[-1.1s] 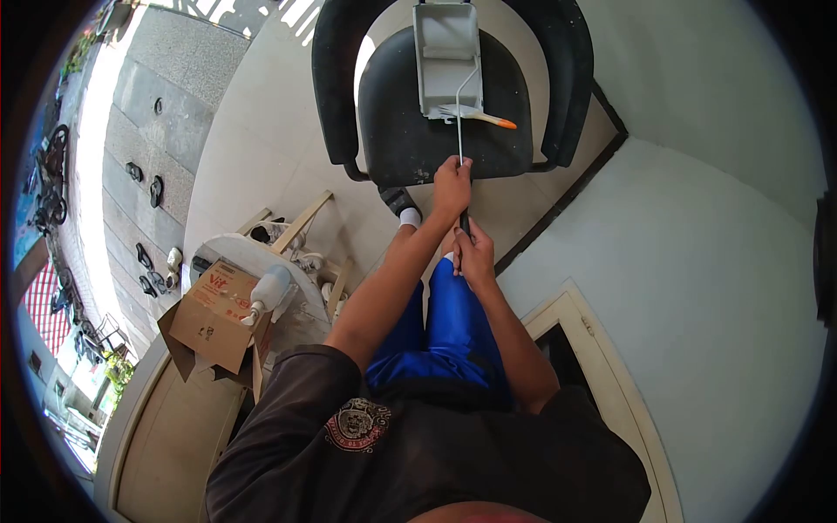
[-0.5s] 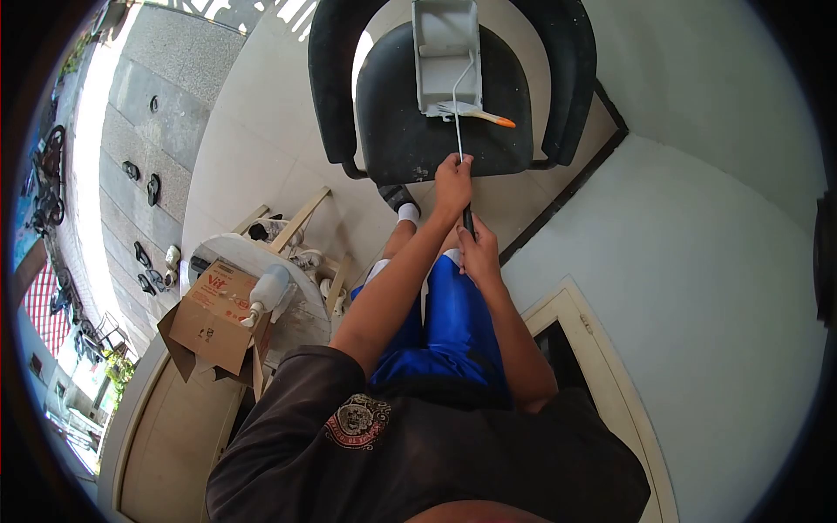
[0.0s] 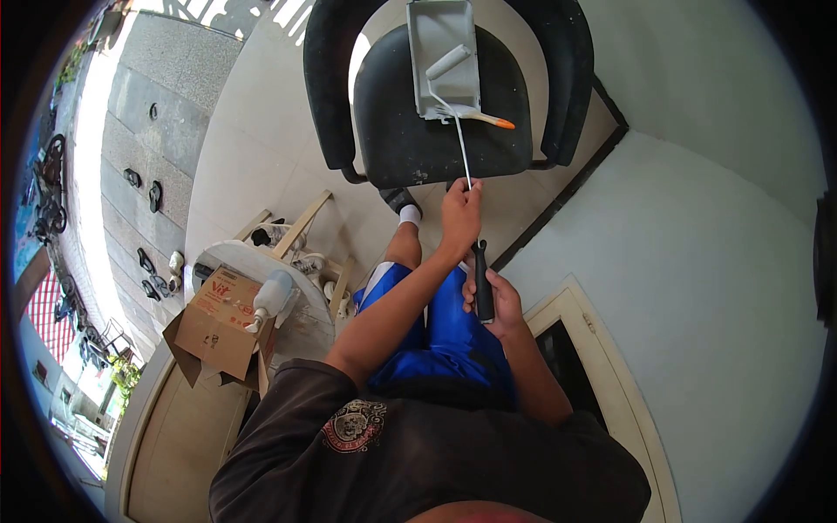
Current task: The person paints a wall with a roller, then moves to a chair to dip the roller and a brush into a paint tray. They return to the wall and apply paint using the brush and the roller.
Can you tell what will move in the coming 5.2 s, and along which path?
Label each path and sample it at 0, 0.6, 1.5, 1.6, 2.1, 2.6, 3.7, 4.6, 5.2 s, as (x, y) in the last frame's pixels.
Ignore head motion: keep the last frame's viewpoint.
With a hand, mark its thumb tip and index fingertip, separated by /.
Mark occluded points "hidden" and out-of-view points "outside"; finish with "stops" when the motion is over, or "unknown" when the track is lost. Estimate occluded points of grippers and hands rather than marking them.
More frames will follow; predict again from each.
long-handled paint roller: (467, 170) (459, 183) (454, 180) (454, 173) (476, 136) (419, 149) (320, 480) (345, 471) (343, 467)
left hand: (478, 183)/(479, 187) (466, 197)/(468, 204) (462, 190)/(463, 197) (461, 183)/(461, 189) (486, 161)/(481, 166) (511, 254)/(507, 242) (337, 479)/(330, 471) (334, 467)/(332, 460) (330, 461)/(330, 458)
right hand: (489, 264)/(470, 253) (468, 278)/(463, 261) (457, 271)/(455, 255) (457, 263)/(452, 247) (479, 246)/(472, 238) (528, 304)/(532, 307) (366, 455)/(369, 451) (335, 464)/(329, 454) (331, 468)/(324, 458)

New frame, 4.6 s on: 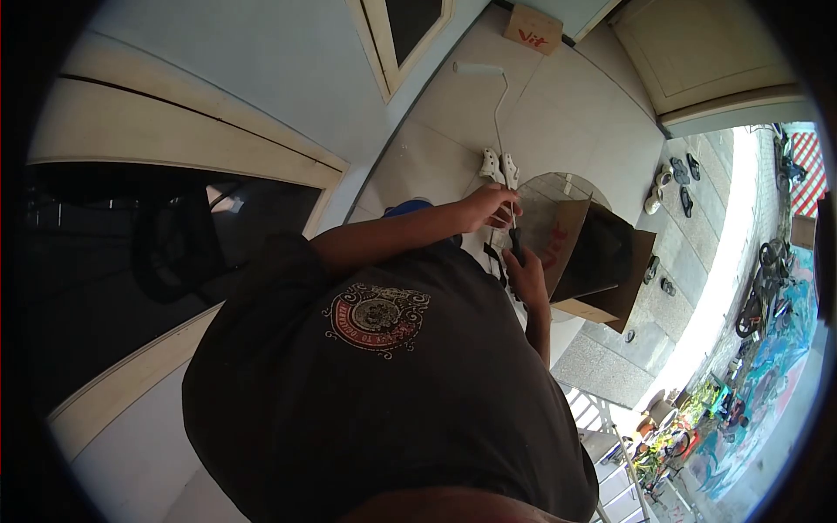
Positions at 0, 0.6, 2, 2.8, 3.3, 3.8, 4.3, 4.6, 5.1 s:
long-handled paint roller: (502, 160) (508, 99) outside outside outside outside hidden hidden outside
left hand: (515, 195)/(516, 199) (525, 123)/(525, 128) outside outside outside outside unknown
right hand: (505, 251)/(509, 260) (525, 161)/(529, 175) outside/(603, 7) outside outside outside unknown

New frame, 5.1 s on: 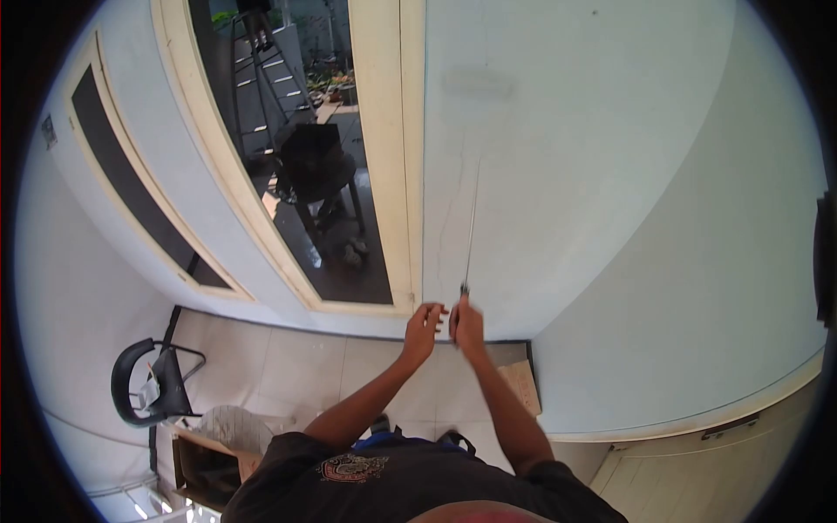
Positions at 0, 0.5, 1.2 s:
long-handled paint roller: (473, 209) (466, 247) (439, 158)
left hand: (439, 306)/(444, 308) (430, 338)/(440, 338) (345, 383)/(359, 383)
right hand: (466, 292)/(456, 322) (462, 317)/(453, 340) (435, 248)/(427, 282)

